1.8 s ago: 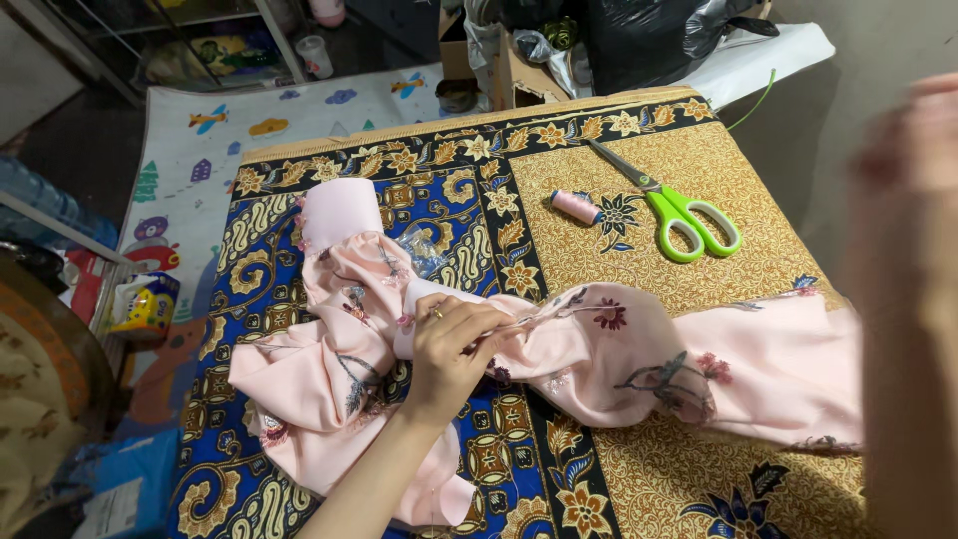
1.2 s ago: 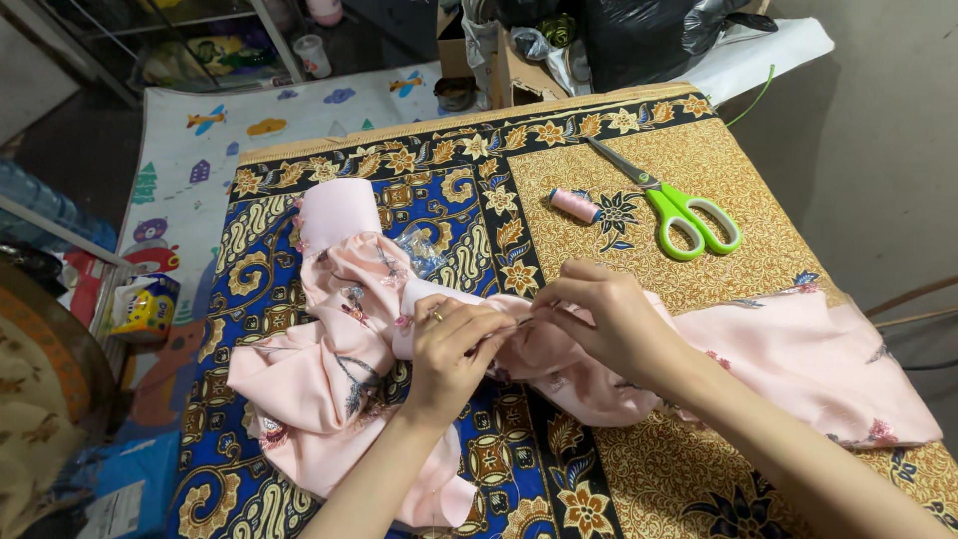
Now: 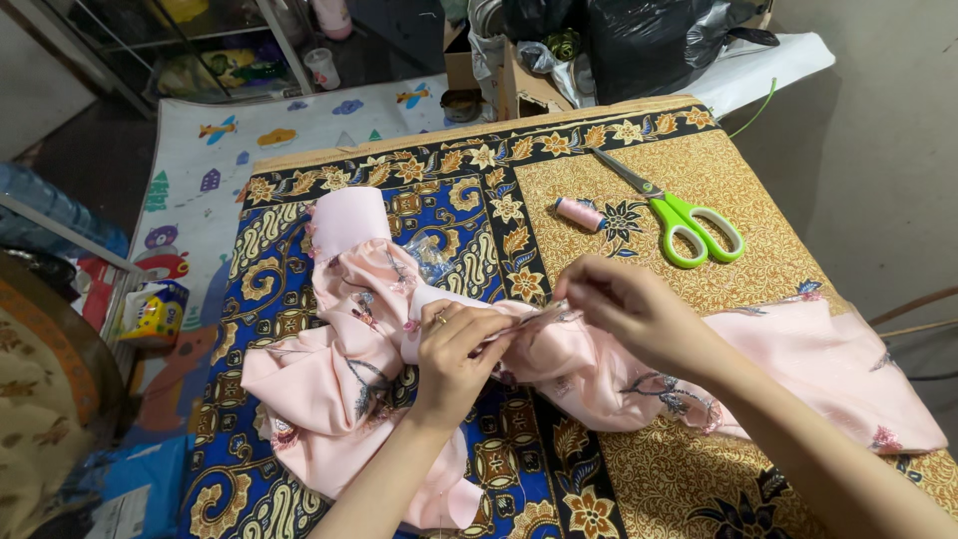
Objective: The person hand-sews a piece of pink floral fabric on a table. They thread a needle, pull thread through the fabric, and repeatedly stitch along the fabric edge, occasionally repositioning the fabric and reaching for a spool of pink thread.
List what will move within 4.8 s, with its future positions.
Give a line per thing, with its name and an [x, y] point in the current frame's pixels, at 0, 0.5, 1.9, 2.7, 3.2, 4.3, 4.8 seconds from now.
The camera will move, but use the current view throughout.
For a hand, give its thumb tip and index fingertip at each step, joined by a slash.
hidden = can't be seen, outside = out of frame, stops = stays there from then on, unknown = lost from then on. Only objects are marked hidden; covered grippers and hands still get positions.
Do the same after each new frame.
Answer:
sewing needle with pink thread: [558, 295] [532, 321] [521, 328] stops
right hand: [569, 297]/[559, 299] [542, 324]/[534, 317] [536, 335]/[526, 328] [534, 333]/[525, 328] [536, 333]/[527, 327] [539, 328]/[533, 331] [537, 332]/[522, 327]

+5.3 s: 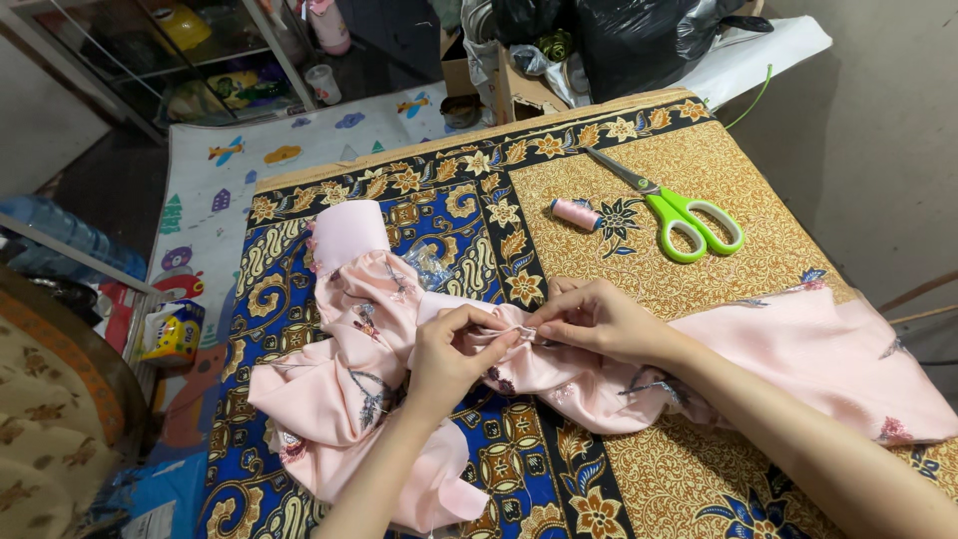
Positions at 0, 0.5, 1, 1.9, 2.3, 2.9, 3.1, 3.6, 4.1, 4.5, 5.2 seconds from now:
sewing needle with pink thread: [528, 329] [519, 330] [522, 334] [519, 336] [519, 336] [600, 263] [643, 223] [733, 188] [544, 324] [578, 272] [659, 193]
left hand: [513, 338]/[502, 330] [508, 337]/[495, 338] [506, 339]/[497, 340] [507, 346]/[510, 335] [513, 364]/[521, 348] [509, 340]/[504, 334] [503, 341]/[494, 336] [501, 343]/[493, 339] [502, 357]/[508, 345] stops
right hand: [543, 335]/[527, 328] [535, 340]/[520, 324] [533, 341]/[531, 330] [524, 347]/[517, 329] [525, 344]/[526, 342] [628, 214]/[613, 227] [681, 182]/[665, 193] [761, 146]/[756, 147] [558, 334]/[544, 322] [580, 282]/[582, 295] [687, 171]/[677, 189]

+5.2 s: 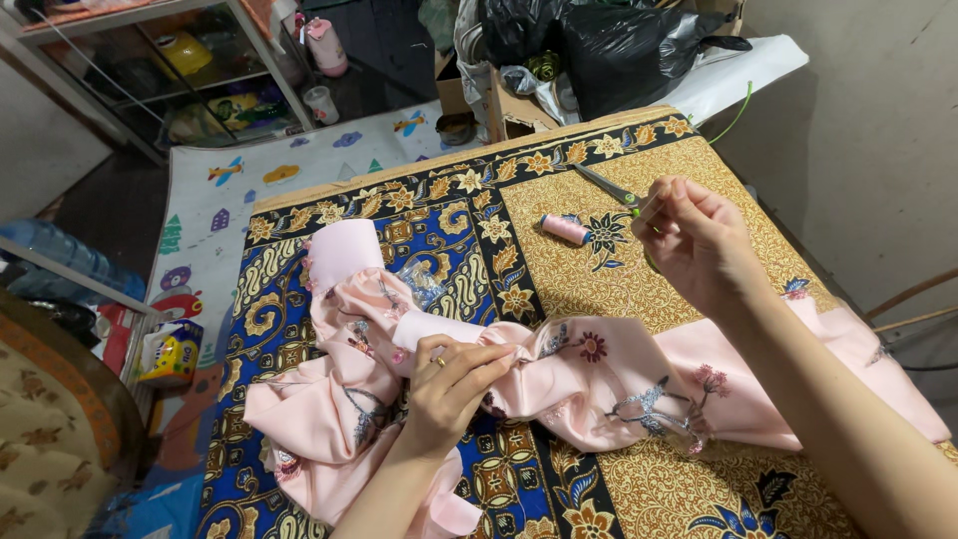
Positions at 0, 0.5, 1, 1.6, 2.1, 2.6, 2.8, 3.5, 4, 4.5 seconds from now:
sewing needle with pink thread: [647, 207] [531, 326] [548, 330] [530, 327] [535, 317] [538, 342] [537, 344] [532, 348] [532, 352] [528, 359]
left hand: [496, 371]/[506, 358] [492, 368]/[496, 357] [492, 365]/[498, 356] [497, 357]/[492, 347] [497, 366]/[505, 352] [500, 379]/[512, 359] [499, 382]/[512, 361] [510, 375]/[515, 356] [522, 368]/[521, 363] [521, 364]/[514, 367]
right hand: [672, 185]/[663, 202] [542, 374]/[537, 336] [560, 350]/[552, 331] [541, 346]/[535, 327] [558, 324]/[536, 310] [562, 358]/[541, 344] [566, 364]/[537, 350] [561, 357]/[537, 347] [548, 353]/[536, 352] [539, 368]/[531, 358]

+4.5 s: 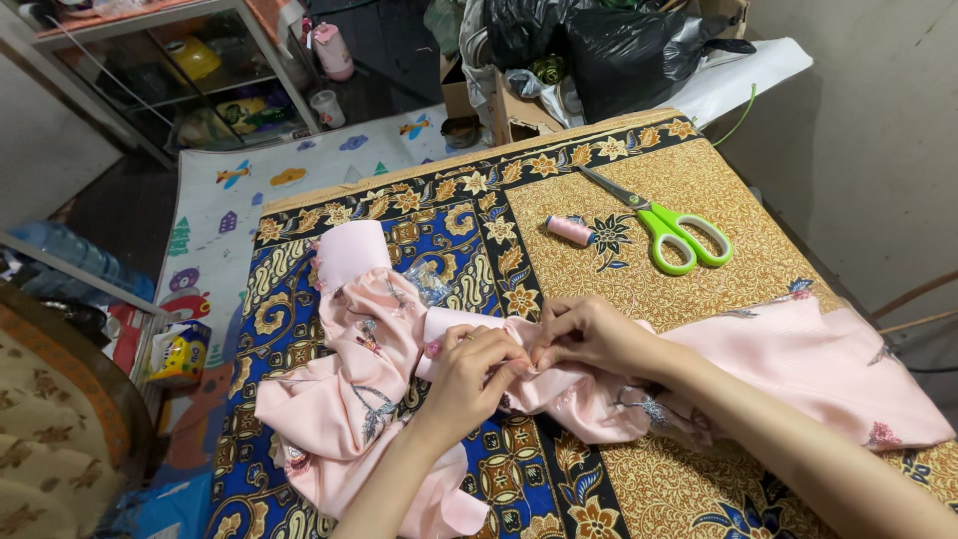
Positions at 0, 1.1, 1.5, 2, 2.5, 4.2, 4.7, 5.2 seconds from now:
pink floral fabric sleeve: [647, 389] [648, 392] [648, 392] [648, 393] [652, 389] [671, 384] stops
sewing needle with pink thread: [533, 359] [527, 325] [528, 326] [525, 321] [520, 319] [669, 250] hidden hidden
left hand: [526, 364]/[519, 367] [504, 341]/[510, 346] [502, 342]/[514, 339] [504, 343]/[517, 334] [507, 335]/[520, 332] [529, 344]/[538, 332] stops
right hand: [544, 369]/[536, 359] [538, 334]/[533, 324] [539, 335]/[533, 326] [538, 328]/[531, 312] [538, 339]/[529, 315] [711, 202]/[720, 202] [879, 143]/[879, 143] unknown

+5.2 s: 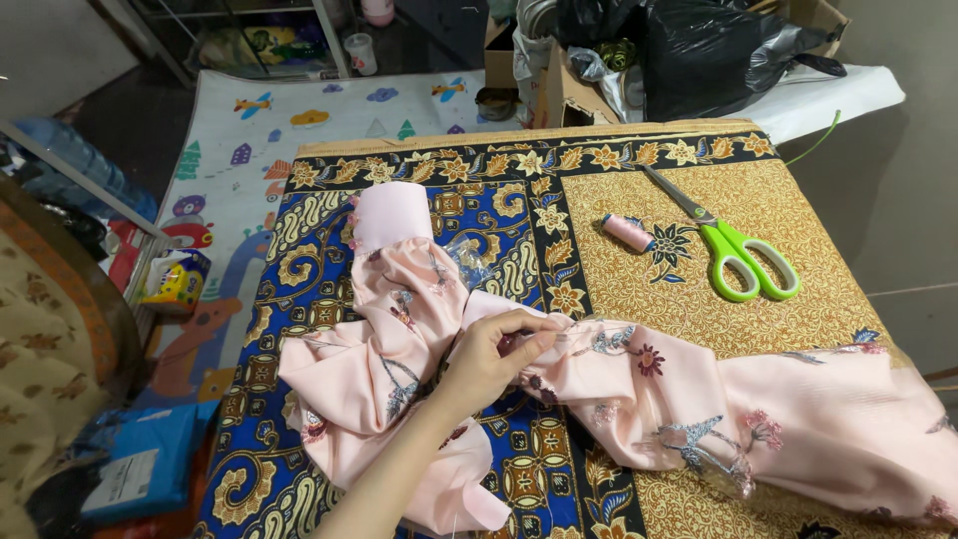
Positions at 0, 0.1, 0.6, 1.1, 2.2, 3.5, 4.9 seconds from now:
sewing needle with pink thread: hidden hidden [571, 324] [587, 311] [566, 315] [541, 331] [540, 322]
left hand: [550, 339]/[557, 331] [549, 340]/[556, 331] [555, 345]/[554, 326] [543, 337]/[538, 325] [535, 340]/[522, 327] [519, 323]/[511, 319] [526, 336]/[524, 326]

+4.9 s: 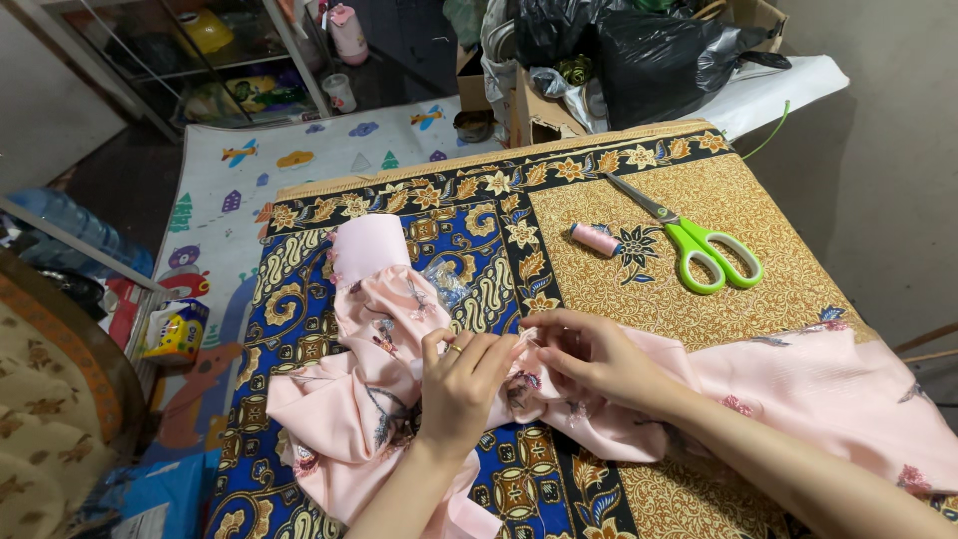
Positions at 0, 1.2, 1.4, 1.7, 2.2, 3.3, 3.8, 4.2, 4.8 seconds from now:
sewing needle with pink thread: [528, 334] [523, 345] [525, 348] [527, 348] [523, 343] [531, 358] [530, 352] [528, 348] [522, 338]
left hand: [515, 350]/[512, 340] [512, 366]/[509, 350] [506, 375]/[507, 358] [504, 375]/[507, 357] [507, 360]/[511, 342] [511, 362]/[518, 357] [506, 360]/[505, 351] [508, 357]/[502, 347] [515, 352]/[500, 347]
right hand: [542, 355]/[523, 322] [548, 363]/[531, 344] [554, 373]/[535, 348] [557, 373]/[536, 349] [554, 370]/[534, 342] [542, 365]/[535, 361] [542, 360]/[536, 357] [544, 358]/[536, 351] [542, 354]/[537, 335]

